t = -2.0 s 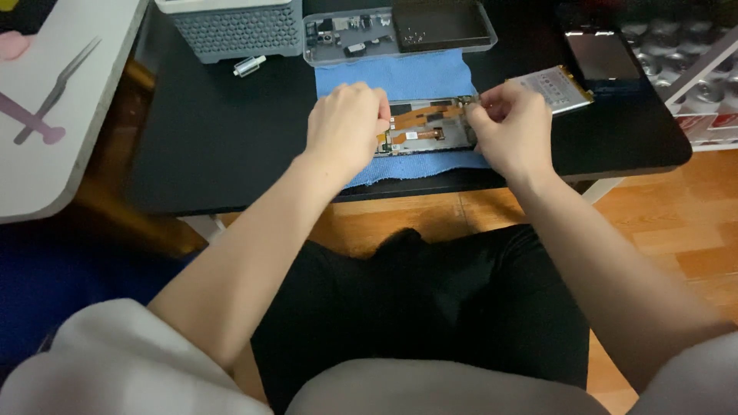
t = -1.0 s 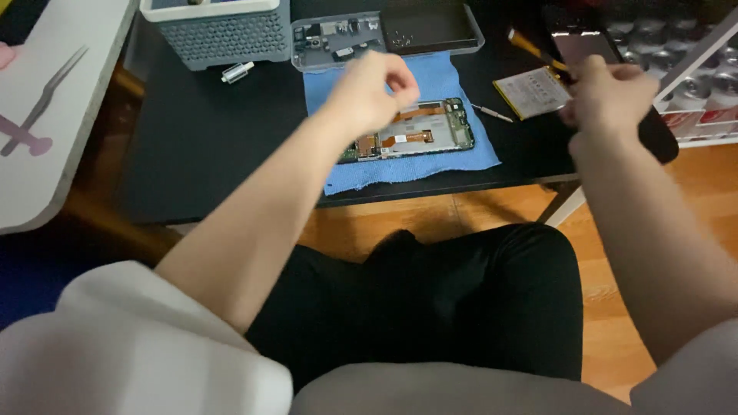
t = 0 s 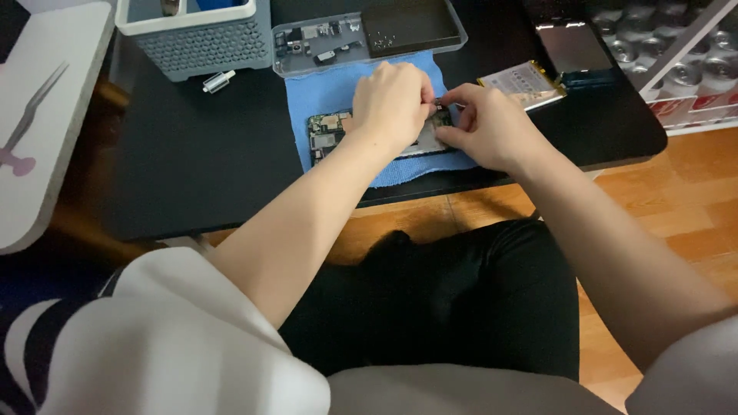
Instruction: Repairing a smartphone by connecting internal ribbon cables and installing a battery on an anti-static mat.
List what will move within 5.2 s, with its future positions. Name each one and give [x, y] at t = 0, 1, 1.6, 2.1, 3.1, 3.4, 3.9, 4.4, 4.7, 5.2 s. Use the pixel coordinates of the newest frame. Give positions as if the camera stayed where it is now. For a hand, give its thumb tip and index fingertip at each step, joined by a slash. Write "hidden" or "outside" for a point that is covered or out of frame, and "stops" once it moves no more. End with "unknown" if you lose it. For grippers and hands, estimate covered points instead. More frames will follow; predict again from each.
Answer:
long plain orange ribbon cable: [378, 124] [378, 124] [378, 124] [378, 124] [396, 119] [398, 119] [399, 119] [396, 119] hidden hidden
left hand: [430, 102]/[429, 111] [433, 112]/[415, 84] [428, 110]/[425, 105] [352, 119]/[356, 125] [363, 123]/[356, 128] [366, 123]/[358, 141] [364, 123]/[363, 125] [339, 112]/[351, 127] [340, 119]/[347, 110] [345, 120]/[343, 110]
right hand: [439, 134]/[440, 102] [438, 136]/[439, 112] [439, 135]/[441, 107] [441, 135]/[442, 105] [443, 132]/[445, 102] [442, 134]/[443, 103] [441, 134]/[443, 103] [442, 133]/[443, 101] [376, 123]/[376, 122] [361, 125]/[361, 125]

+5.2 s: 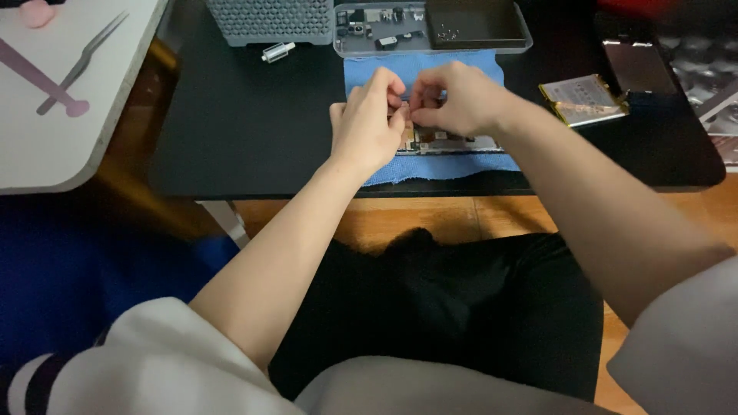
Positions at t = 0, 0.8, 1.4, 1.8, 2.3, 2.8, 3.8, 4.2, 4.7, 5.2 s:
long plain orange ribbon cable: hidden [430, 155] [544, 49] [570, 84] [554, 98] [536, 94] hidden hidden hidden hidden
left hand: [401, 109]/[402, 99] [398, 110]/[400, 101] [390, 108]/[406, 105] [438, 111]/[442, 92] [436, 106]/[437, 89] [434, 100]/[436, 91] [357, 116]/[384, 104] [456, 101]/[463, 102] [494, 106]/[479, 93] [498, 106]/[477, 93]
right hand: [416, 117]/[416, 116] [413, 122]/[426, 120] [595, 39]/[585, 38] [622, 85]/[625, 68] [565, 113]/[570, 113] [535, 128]/[536, 119] [509, 119]/[508, 126] [505, 121]/[500, 119] [499, 117]/[493, 124] [498, 119]/[498, 125]

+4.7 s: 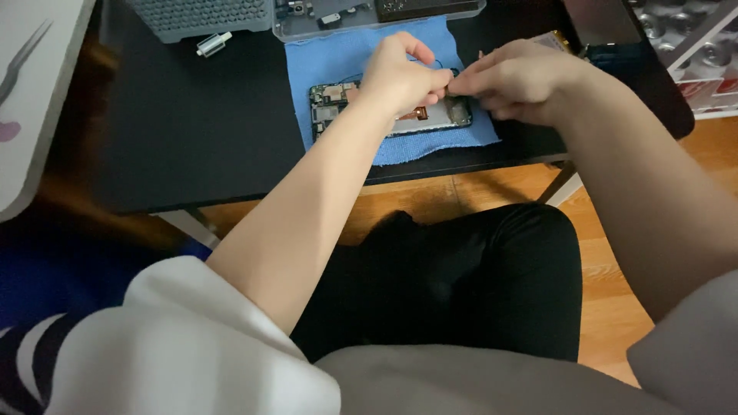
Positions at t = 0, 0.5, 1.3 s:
left hand: [448, 76]/[431, 63] [452, 76]/[428, 64] [418, 90]/[436, 97]

